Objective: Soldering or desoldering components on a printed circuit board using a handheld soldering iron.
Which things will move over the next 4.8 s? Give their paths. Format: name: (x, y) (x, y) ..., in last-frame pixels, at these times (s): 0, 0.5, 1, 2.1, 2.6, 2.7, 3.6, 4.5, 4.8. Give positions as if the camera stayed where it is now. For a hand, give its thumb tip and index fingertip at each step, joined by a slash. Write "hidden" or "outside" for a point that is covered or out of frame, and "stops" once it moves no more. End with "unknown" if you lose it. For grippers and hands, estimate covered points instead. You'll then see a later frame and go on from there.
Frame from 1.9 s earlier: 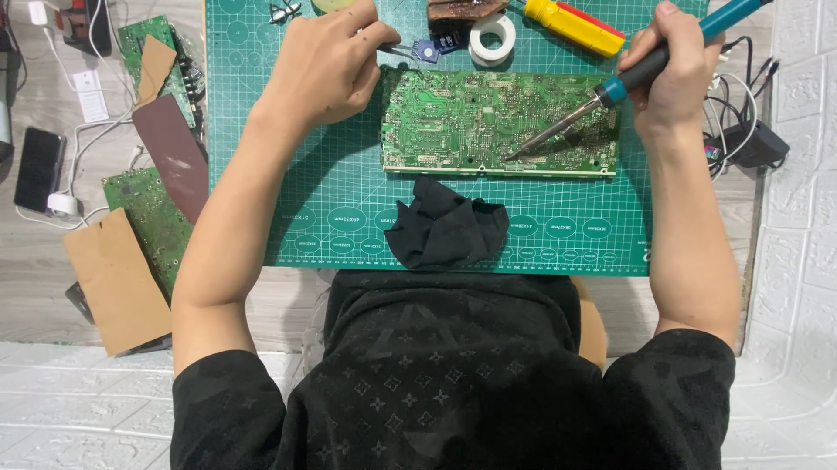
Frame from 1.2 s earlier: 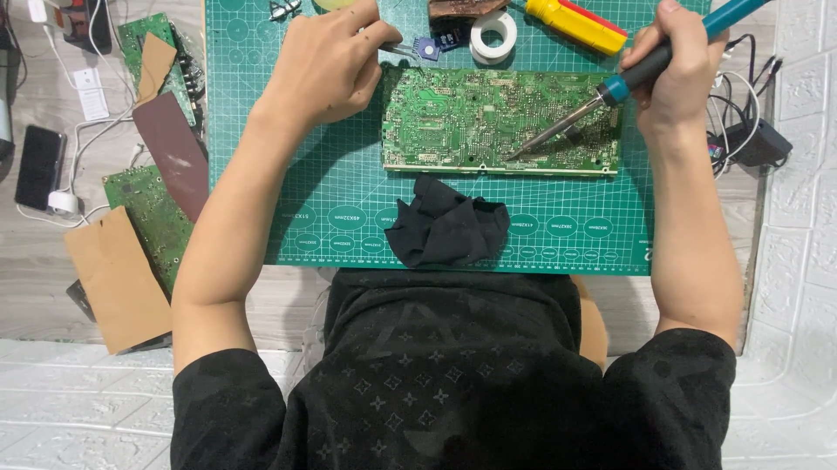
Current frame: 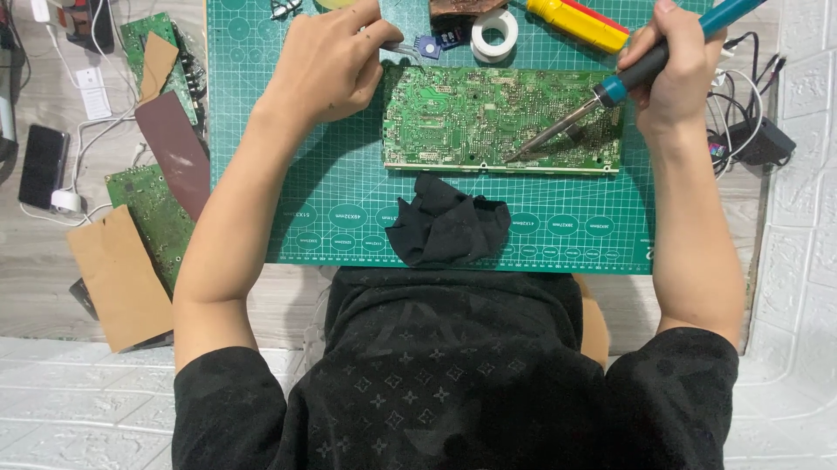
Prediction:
teal-handled soldering iron: (611, 91) (614, 89) (614, 89) (610, 91) (608, 93) (610, 92) (613, 91) (625, 48) (627, 47)
black metal tweezers: (392, 47) (393, 48) (393, 49) (400, 68) (412, 74) (413, 74) (414, 75) (389, 38) (391, 38)
left hand: (370, 51)/(390, 38) (373, 48)/(391, 38) (376, 51)/(393, 39) (411, 77)/(415, 51) (399, 75)/(416, 56) (400, 75)/(416, 56) (403, 75)/(416, 59) (379, 43)/(386, 31) (380, 43)/(387, 30)
right hand: (662, 10)/(629, 61) (664, 8)/(632, 62) (664, 10)/(634, 64) (664, 11)/(633, 64) (662, 11)/(630, 63) (662, 11)/(630, 63) (665, 13)/(634, 63) (686, 22)/(657, 23) (677, 37)/(663, 19)

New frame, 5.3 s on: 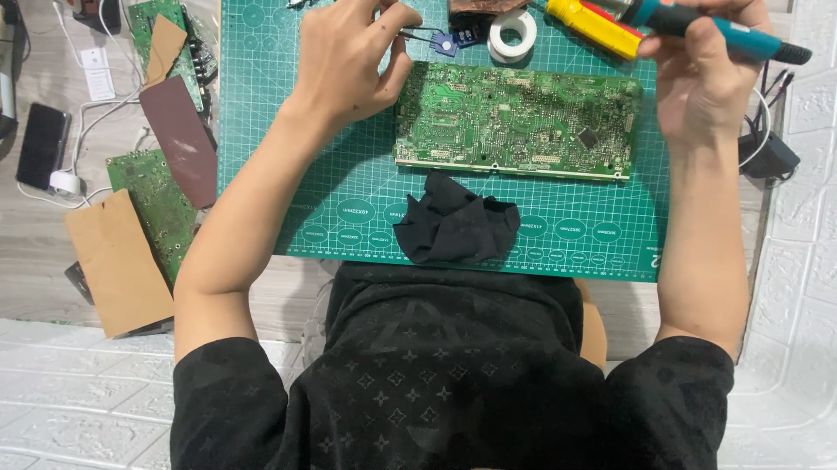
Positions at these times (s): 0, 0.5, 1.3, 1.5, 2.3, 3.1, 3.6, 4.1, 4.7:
teal-handled soldering iron: (643, 12) outside (630, 8) (627, 10) (624, 12) (628, 10) (630, 9) (653, 8) (668, 70)
right hand: (692, 25)/(706, 1) (709, 1)/outside (673, 16)/(698, 16) (666, 18)/(691, 17) (664, 21)/(691, 15) (669, 22)/(696, 12) (672, 17)/(698, 11) outside outside/(728, 41)

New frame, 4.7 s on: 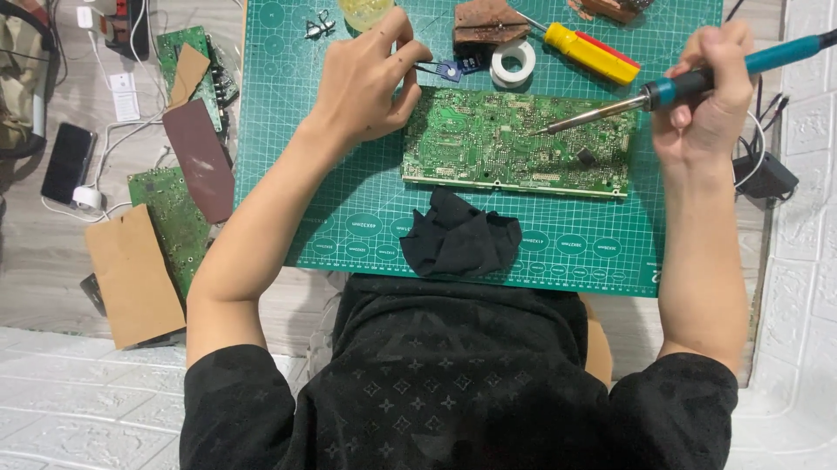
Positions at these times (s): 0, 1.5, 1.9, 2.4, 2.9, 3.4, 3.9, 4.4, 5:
teal-handled soldering iron: (660, 94) (673, 52) (662, 58) (658, 59) (665, 61) (677, 73) (687, 77) (693, 75) (698, 76)
black metal tweezers: (424, 67) (428, 80) (429, 80) (431, 82) (433, 82) (427, 77) (433, 75) (430, 81) (427, 78)
right hand: (706, 30)/(715, 68) (717, 19)/(694, 45) (702, 22)/(683, 50) (697, 24)/(679, 50) (708, 22)/(688, 50) (717, 26)/(721, 43) (724, 25)/(719, 63) (738, 21)/(736, 61) (743, 19)/(746, 69)

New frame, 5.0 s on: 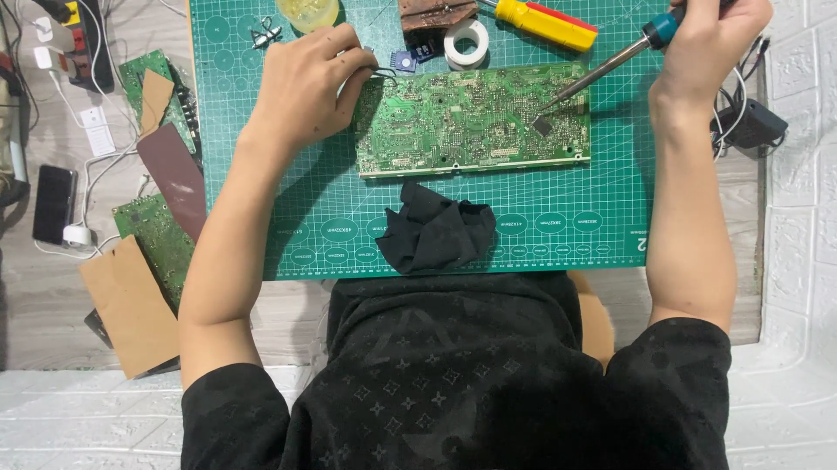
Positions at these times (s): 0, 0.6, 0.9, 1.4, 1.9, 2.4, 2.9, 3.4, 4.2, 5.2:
teal-handled soldering iron: (660, 31) (621, 44) (622, 48) (623, 44) (595, 46) stops
right hand: outside/(709, 17) outside/(645, 19) outside/(640, 24) outside/(641, 19) outside/(620, 25) outside/(621, 22) outside/(623, 23) outside/(624, 19) outside/(619, 18) outside/(614, 24)

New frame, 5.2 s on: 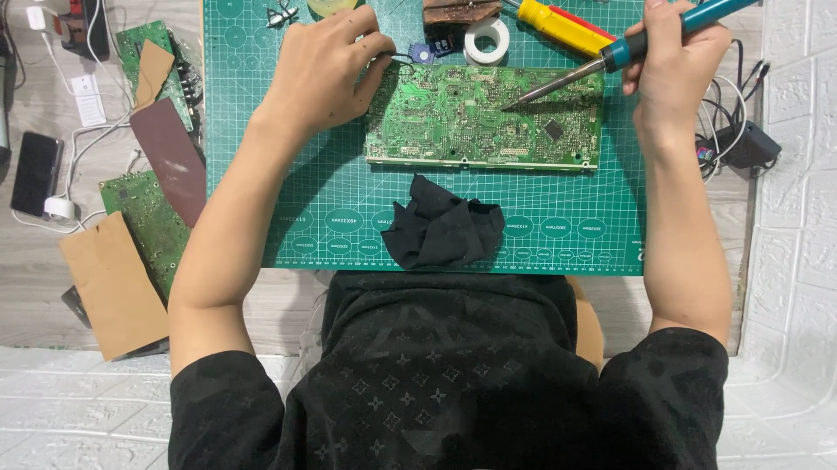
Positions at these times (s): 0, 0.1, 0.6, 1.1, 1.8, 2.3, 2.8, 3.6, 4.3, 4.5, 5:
teal-handled soldering iron: (617, 54) (620, 52) (617, 53) (621, 54) (668, 38) (663, 40) (660, 41) (658, 42) stops
black metal tweezers: (395, 57) (395, 58) (395, 58) (395, 56) (472, 110) (472, 113) (473, 114) (472, 111) (434, 29) (439, 44) (403, 47)
left hand: (388, 52)/(385, 48) (387, 52)/(384, 47) (387, 53)/(383, 48) (387, 48)/(383, 46) (459, 101)/(469, 96) (454, 104)/(470, 99) (455, 101)/(470, 98) (452, 99)/(469, 100) (419, 34)/(432, 24) (428, 47)/(437, 36) (399, 48)/(405, 40)
right hand: outside/(635, 35) outside/(640, 33) outside/(636, 32) outside/(635, 34) outside/(692, 24) outside/(686, 27) outside/(686, 26) outside/(684, 23) outside/(683, 27) stops

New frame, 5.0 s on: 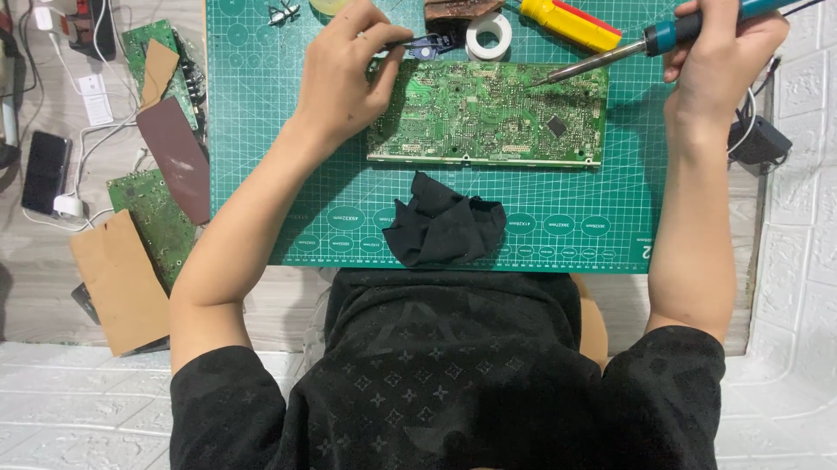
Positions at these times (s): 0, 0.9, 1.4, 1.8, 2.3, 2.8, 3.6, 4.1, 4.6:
teal-handled soldering iron: (659, 38) (628, 40) (627, 40) (631, 38) (631, 38) (634, 36) stops
black metal tweezers: (405, 43) (452, 94) (454, 95) (457, 90) (459, 99) (451, 73) (464, 80) (461, 84) (463, 88)
left hand: (401, 44)/(407, 36) (446, 90)/(451, 79) (447, 88)/(448, 83) (452, 84)/(455, 75) (457, 96)/(458, 90) (445, 67)/(450, 58) (460, 76)/(460, 70) stops
right hand: outside/(685, 23) outside/(690, 4) outside/(672, 9) outside/(691, 6) outside/(670, 9) outside/(671, 12) outside/(687, 10) stops

